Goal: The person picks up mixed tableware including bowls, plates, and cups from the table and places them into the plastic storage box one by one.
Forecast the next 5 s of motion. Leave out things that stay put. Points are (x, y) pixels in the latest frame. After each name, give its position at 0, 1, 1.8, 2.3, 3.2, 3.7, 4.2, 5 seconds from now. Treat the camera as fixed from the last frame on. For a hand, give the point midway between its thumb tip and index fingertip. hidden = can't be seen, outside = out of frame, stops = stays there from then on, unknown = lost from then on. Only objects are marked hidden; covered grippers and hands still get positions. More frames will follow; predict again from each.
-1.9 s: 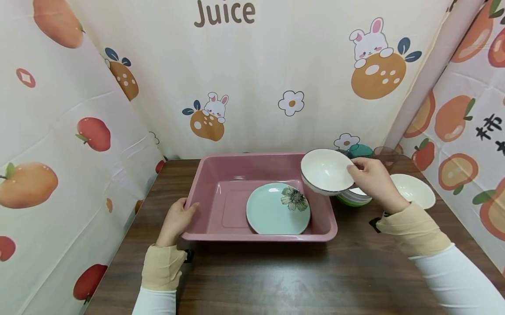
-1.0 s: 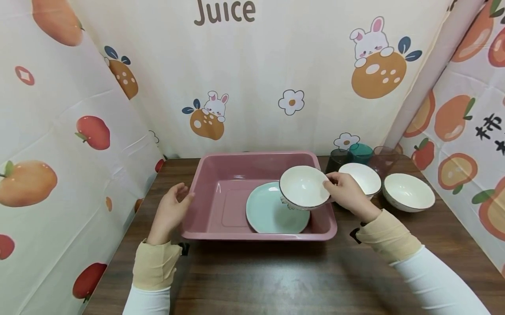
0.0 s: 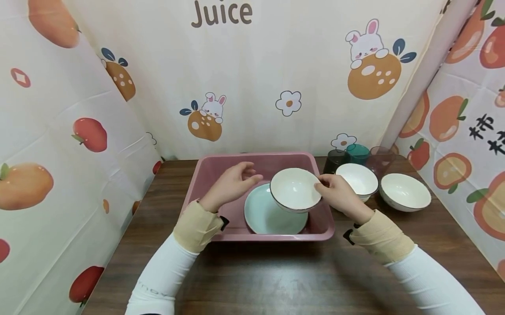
cream bowl with dark rim and floral pattern: (296, 190) (289, 193) (281, 186) (281, 192) (280, 200) stops
left hand: (258, 172) (266, 187) (263, 178) (262, 183) (263, 193) (266, 193) (264, 173) (216, 157)
right hand: (315, 183) (308, 186) (327, 176) (321, 194) stops

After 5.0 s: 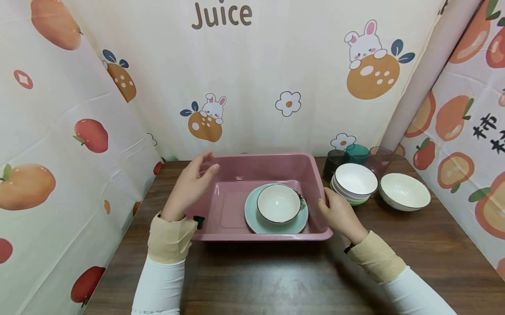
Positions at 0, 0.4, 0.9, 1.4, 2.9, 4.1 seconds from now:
left hand: (214, 159) (177, 172) (186, 197) (193, 207) stops
right hand: (321, 197) (321, 197) (321, 197) (321, 197) (383, 166) (438, 190)

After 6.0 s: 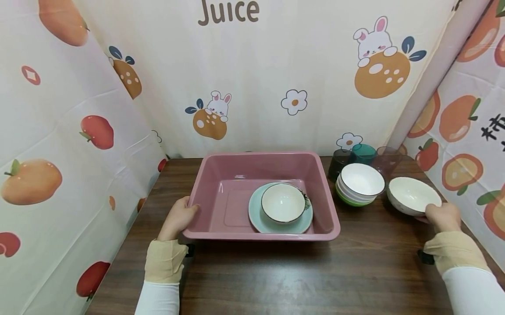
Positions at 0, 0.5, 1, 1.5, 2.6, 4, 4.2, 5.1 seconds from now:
cream bowl with patterned rim: hidden hidden hidden (382, 168) (332, 185) (311, 189) (307, 190) (301, 190)
left hand: (197, 205) (197, 205) (197, 205) (197, 205) (194, 199) (277, 181) (283, 181) (277, 182)

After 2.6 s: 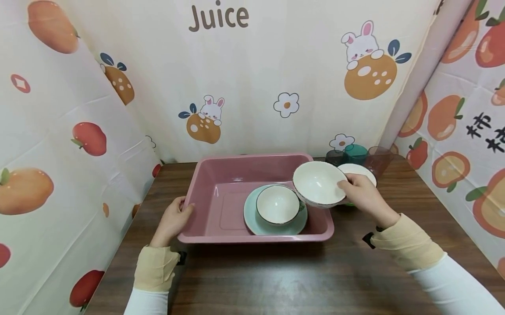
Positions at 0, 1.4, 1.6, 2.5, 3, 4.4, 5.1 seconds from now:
cream bowl with patterned rim: (320, 185) (299, 189) (297, 190) (291, 191) (286, 183) (278, 200) (275, 200)
left hand: (189, 203) (270, 183) (276, 183) (270, 184) (265, 177) (264, 187) (263, 189)
right hand: (338, 180) (317, 183) (314, 183) (308, 183) (324, 177) (319, 197) (319, 197)

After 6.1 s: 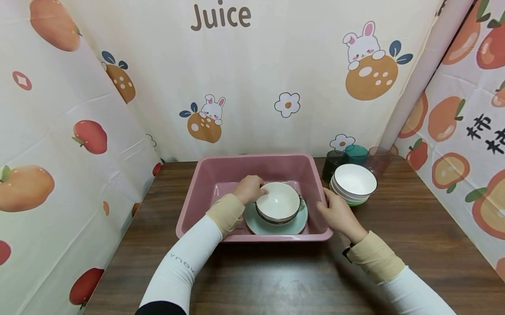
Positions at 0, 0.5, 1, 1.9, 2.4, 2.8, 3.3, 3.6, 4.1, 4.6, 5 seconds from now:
left hand: (266, 192) (266, 192) (263, 175) (197, 155) (175, 186) (189, 206) (190, 212) stops
right hand: (319, 197) (320, 196) (320, 196) (320, 196) (320, 196) (320, 196) (320, 196) (319, 196) (335, 176) (370, 162) (382, 167)

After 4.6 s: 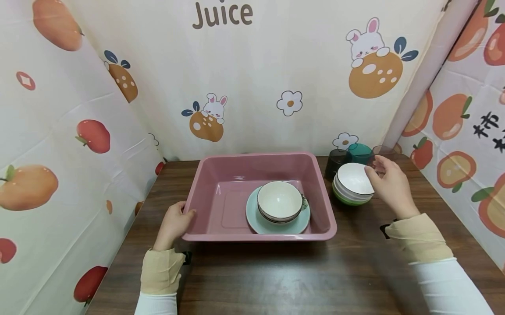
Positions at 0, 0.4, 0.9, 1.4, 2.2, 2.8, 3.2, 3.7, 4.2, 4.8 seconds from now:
white bowl with black rim: (356, 179) (356, 179) (356, 179) (358, 179) (360, 177) (355, 168) (344, 169) (323, 179) (309, 186) (299, 188)
left hand: (191, 210) (192, 210) (191, 210) (191, 210) (191, 210) (191, 210) (192, 210) (192, 208) (186, 189) (232, 172)
right hand: (373, 162) (386, 166) (380, 176) (379, 180) (382, 177) (379, 171) (364, 169) (340, 175) (326, 182) (317, 180)

